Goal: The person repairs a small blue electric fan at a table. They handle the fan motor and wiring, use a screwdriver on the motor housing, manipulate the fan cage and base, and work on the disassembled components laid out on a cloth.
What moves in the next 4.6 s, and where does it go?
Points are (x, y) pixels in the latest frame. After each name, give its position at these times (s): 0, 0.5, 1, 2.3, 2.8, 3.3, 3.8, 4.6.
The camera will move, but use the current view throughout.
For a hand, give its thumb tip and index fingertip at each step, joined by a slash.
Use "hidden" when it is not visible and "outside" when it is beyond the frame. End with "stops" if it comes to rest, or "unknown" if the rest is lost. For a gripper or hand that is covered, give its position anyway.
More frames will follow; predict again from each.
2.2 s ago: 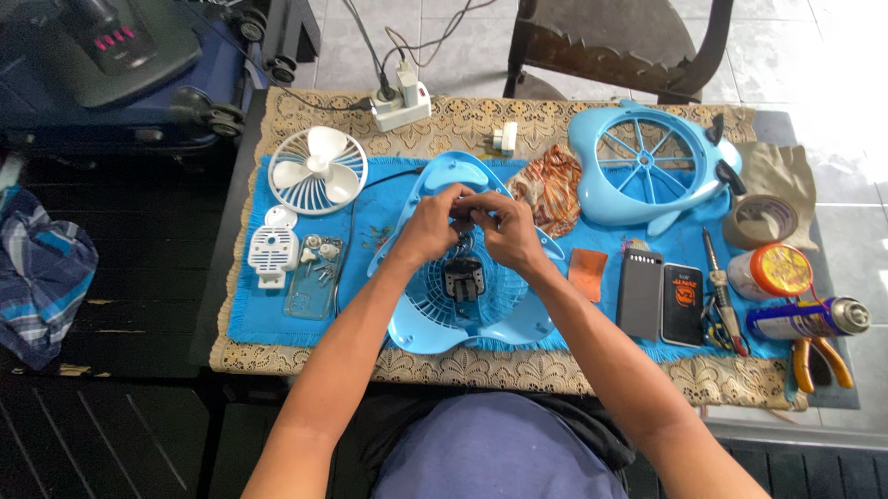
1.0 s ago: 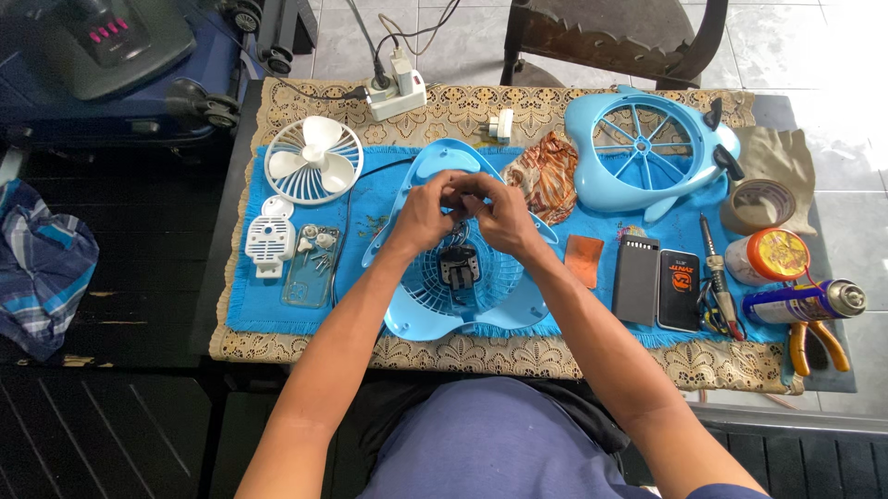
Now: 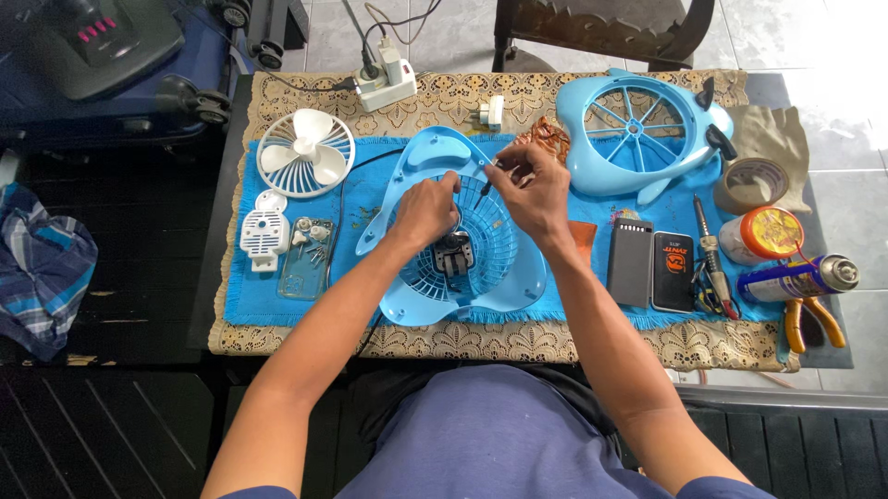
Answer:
left hand: (450, 206)/(455, 185) (457, 207)/(454, 180) (457, 216)/(462, 197) (448, 211)/(444, 199) (453, 213)/(447, 200) (451, 215)/(446, 211) (461, 206)/(460, 197) (394, 197)/(385, 195)
right hand: (488, 168)/(502, 159) (476, 180)/(489, 168) (474, 184)/(485, 172) (452, 216)/(453, 208) (453, 216)/(453, 208) (455, 215)/(454, 210) (457, 209)/(459, 207) (437, 190)/(437, 186)

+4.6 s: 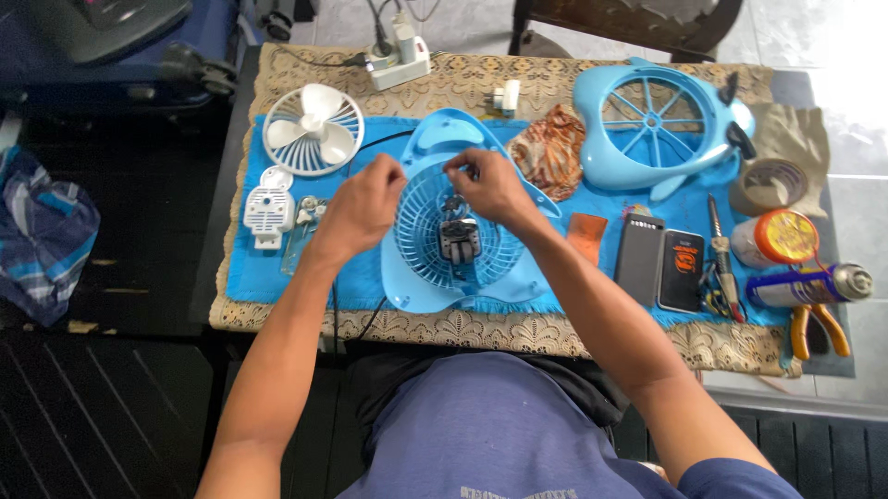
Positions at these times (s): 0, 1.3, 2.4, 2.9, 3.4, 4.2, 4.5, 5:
blue fan rear housing with grille: (458, 219) (458, 219) (458, 219) (458, 219) (458, 219) (458, 219) (458, 219) (447, 202)
small metal fan motor: (459, 240) (459, 240) (463, 238) (465, 224) (468, 199) (494, 188) (516, 176) (534, 201)
black fan power cord: hidden hidden hidden hidden hidden (448, 213) (454, 207) (463, 197)
left hand: (405, 180)/(396, 177) (387, 197)/(379, 189) (447, 250)/(436, 222) (448, 243)/(443, 208) (453, 222)/(448, 179) (456, 237)/(453, 203) (459, 241)/(445, 218) (462, 209)/(447, 206)
right hand: (448, 175)/(448, 170) (462, 185)/(464, 178) (482, 250)/(469, 214) (482, 245)/(473, 199) (459, 238)/(472, 167) (479, 224)/(499, 173) (494, 211)/(515, 160) (519, 228)/(532, 190)

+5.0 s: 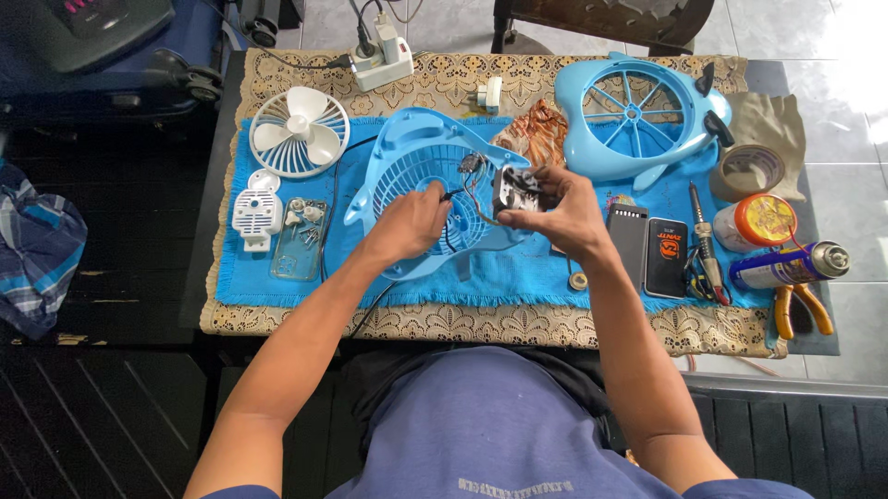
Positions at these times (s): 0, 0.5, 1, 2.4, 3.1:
blue fan rear housing with grille: (433, 198) (428, 190) (373, 193) (372, 176) (372, 176)
small metal fan motor: (518, 193) (505, 206) (482, 200) (502, 234) (494, 236)
black fan power cord: (450, 194) (414, 171) (436, 225) (409, 196) (409, 196)
left hand: (449, 205)/(434, 203) (413, 168)/(405, 168) (465, 245)/(448, 214) (496, 284)/(494, 262) (488, 269)/(478, 217)
right hand: (504, 220)/(516, 183) (492, 227)/(502, 198) (469, 216)/(478, 193) (485, 256)/(517, 216) (487, 256)/(507, 212)

